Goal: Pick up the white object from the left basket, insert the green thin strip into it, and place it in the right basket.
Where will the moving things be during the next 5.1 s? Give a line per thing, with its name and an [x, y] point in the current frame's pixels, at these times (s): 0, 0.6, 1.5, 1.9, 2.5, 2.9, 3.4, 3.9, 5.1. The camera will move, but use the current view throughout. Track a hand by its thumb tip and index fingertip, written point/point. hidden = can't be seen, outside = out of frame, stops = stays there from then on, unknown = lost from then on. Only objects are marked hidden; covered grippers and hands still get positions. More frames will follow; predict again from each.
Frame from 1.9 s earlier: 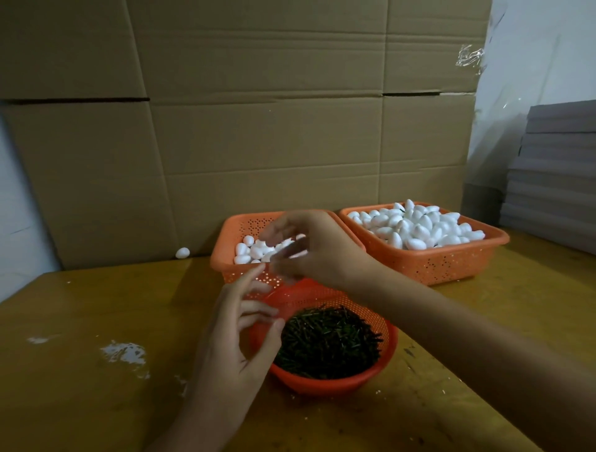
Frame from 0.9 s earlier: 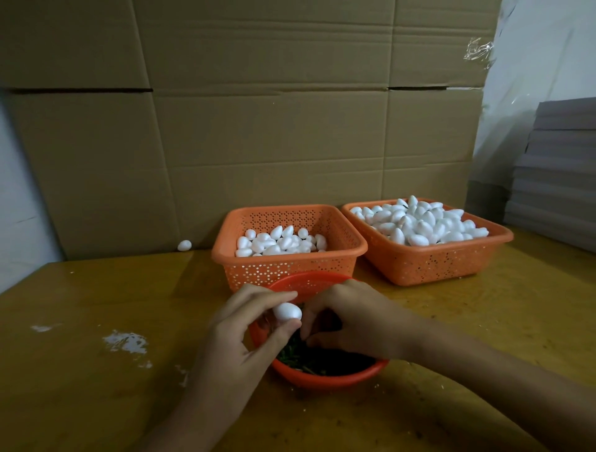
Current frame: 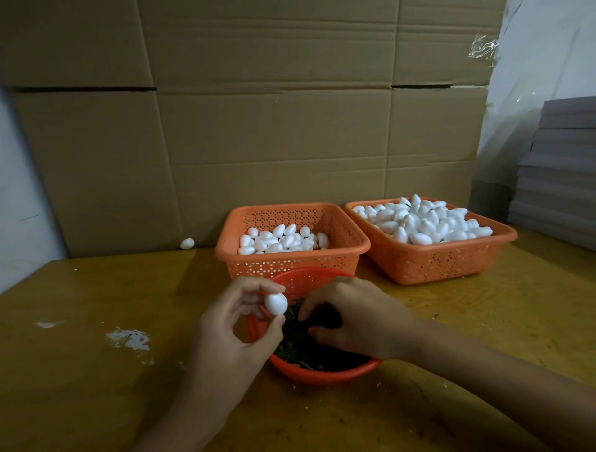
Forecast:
left hand: [282, 322]/[279, 296] [275, 324]/[285, 309] [289, 315]/[298, 282] [290, 317]/[285, 285] [285, 316]/[285, 286] [285, 315]/[286, 288] [285, 314]/[291, 286] [286, 314]/[280, 290] [289, 314]/[280, 287]
right hand: [308, 330]/[296, 314] [300, 342]/[300, 328] [310, 341]/[299, 325] [308, 337]/[300, 327] [305, 316]/[296, 308] [303, 309]/[304, 314] [304, 318]/[300, 316] [318, 305]/[301, 297] [304, 311]/[297, 302]

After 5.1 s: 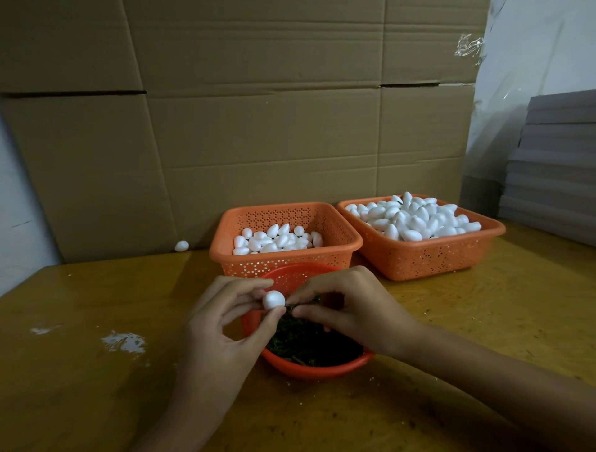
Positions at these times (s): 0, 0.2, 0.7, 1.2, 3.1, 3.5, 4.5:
white foam bud: hidden hidden hidden hidden hidden [281, 268] [290, 279]
left hand: [281, 312]/[272, 286] [278, 310]/[274, 288] [278, 309]/[274, 285] [285, 314]/[280, 294] [270, 309]/[285, 293] [284, 277]/[259, 230] [292, 273]/[297, 270]
right hand: [297, 309]/[289, 300] [301, 300]/[295, 295] [297, 307]/[296, 296] [304, 306]/[302, 293] [300, 240]/[294, 236] [283, 274]/[283, 253] [313, 318]/[296, 314]

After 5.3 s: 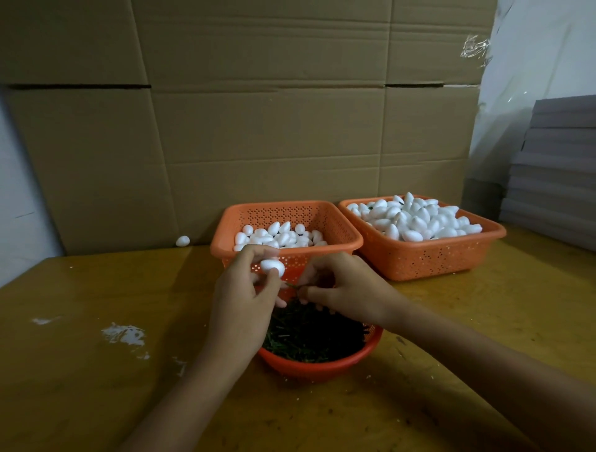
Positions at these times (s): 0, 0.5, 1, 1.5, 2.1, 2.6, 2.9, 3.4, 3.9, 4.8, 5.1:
white foam bud: [272, 267] [277, 270] [280, 272] [280, 267] [286, 270] [312, 219] hidden hidden hidden hidden hidden
thin green stem: [292, 286] [303, 267] [303, 267] [298, 274] [311, 250] [322, 230] hidden hidden hidden hidden hidden
left hand: [275, 265]/[280, 257] [284, 276]/[281, 257] [291, 277]/[285, 256] [287, 268]/[282, 260] [294, 274]/[288, 265] [285, 262]/[260, 221] [252, 243]/[274, 251] [235, 263]/[270, 275] [232, 263]/[271, 279] [286, 283]/[289, 279] [287, 281]/[283, 273]
right hand: [305, 292]/[304, 289] [312, 273]/[311, 271] [312, 272]/[310, 273] [309, 281]/[308, 282] [303, 282]/[305, 279] [322, 236]/[331, 233] [368, 199]/[372, 190] [302, 249]/[304, 246] [299, 255]/[295, 256] [281, 311]/[296, 285] [284, 326]/[283, 286]

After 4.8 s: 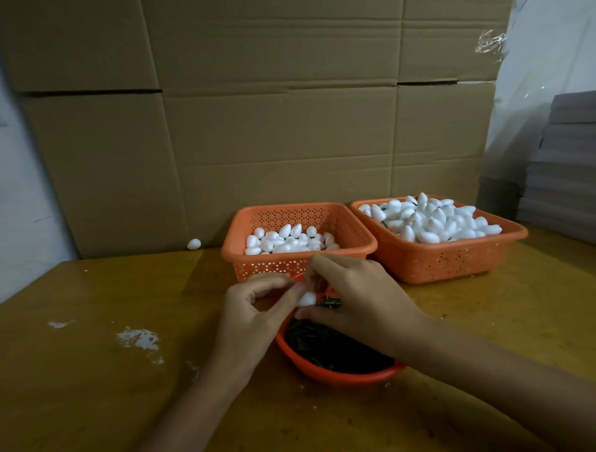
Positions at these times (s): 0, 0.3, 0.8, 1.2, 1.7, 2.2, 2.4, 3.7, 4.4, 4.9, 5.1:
white foam bud: [306, 298] [302, 297] [296, 291] [291, 287] [290, 285] [288, 282] [288, 279] [297, 281] [300, 291] [338, 212] [404, 169]
thin green stem: hidden hidden hidden [325, 293] [312, 296] [319, 285] [320, 286] [316, 280] [317, 293] [354, 220] [413, 171]
left hand: [300, 287]/[303, 282] [301, 285]/[298, 276] [300, 277]/[289, 267] [291, 278]/[296, 274] [288, 277]/[289, 268] [282, 273]/[287, 268] [282, 271]/[285, 265] [297, 288]/[289, 273] [305, 297]/[298, 284] [296, 283]/[282, 262] [288, 284]/[278, 262]
right hand: [296, 315]/[311, 289] [299, 331]/[296, 290] [315, 313]/[316, 298] [322, 300]/[324, 294] [317, 297]/[315, 295] [327, 284]/[330, 284] [326, 286]/[330, 283] [328, 284]/[330, 278] [325, 296]/[329, 292] [361, 226]/[363, 225] [415, 171]/[418, 170]

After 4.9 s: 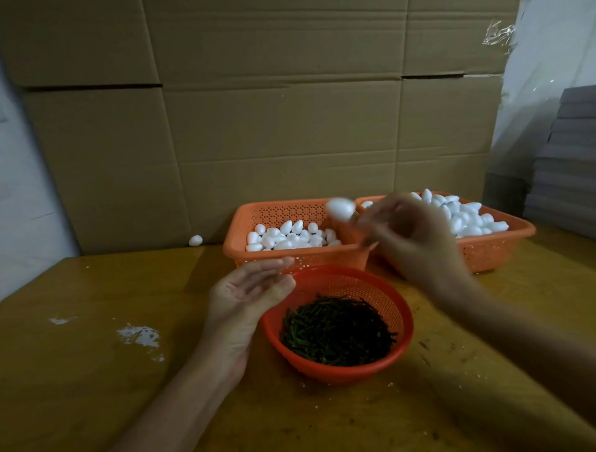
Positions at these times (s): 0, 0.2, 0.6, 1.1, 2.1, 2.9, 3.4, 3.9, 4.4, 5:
white foam bud: [341, 209] [409, 165] hidden hidden hidden hidden hidden hidden hidden hidden
white foam bud: hidden hidden hidden hidden [295, 261] [311, 317] [307, 285] [290, 281] stops
thin green stem: [357, 216] [418, 167] hidden hidden hidden hidden hidden hidden hidden hidden
left hand: [297, 281]/[283, 259] [289, 282]/[279, 260] [282, 277]/[270, 269] [287, 277]/[270, 273] [282, 272]/[268, 249] [302, 296]/[304, 283] [308, 291]/[305, 263] [298, 288]/[300, 254] [301, 281]/[296, 265] [299, 283]/[292, 267]
right hand: [364, 223]/[366, 222] [420, 167]/[423, 165] [332, 210]/[331, 210] [313, 242]/[311, 238] [295, 278]/[289, 255] [318, 334]/[299, 302] [313, 296]/[330, 285] [321, 332]/[316, 320] [321, 299]/[332, 304] [319, 311]/[340, 316]

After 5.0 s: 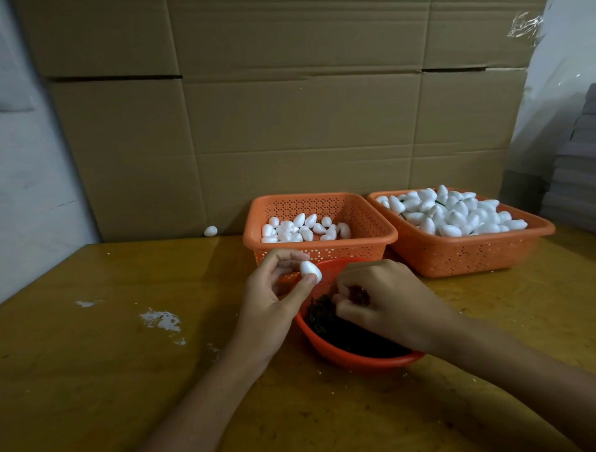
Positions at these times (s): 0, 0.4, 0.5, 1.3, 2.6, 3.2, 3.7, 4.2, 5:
thin green stem: [333, 294] [332, 287] [332, 285] [329, 269] [332, 269] hidden hidden hidden hidden
left hand: [317, 274]/[311, 259] [318, 274]/[311, 260] [318, 274]/[310, 259] [311, 266]/[304, 252] [321, 279]/[302, 247] [319, 279]/[298, 249] [319, 278]/[300, 251] [319, 279]/[300, 253] [326, 280]/[319, 248]
right hand: [337, 302]/[357, 307] [328, 298]/[349, 304] [327, 300]/[342, 302] [334, 279]/[337, 269] [333, 276]/[338, 260] [416, 193]/[426, 190] unknown

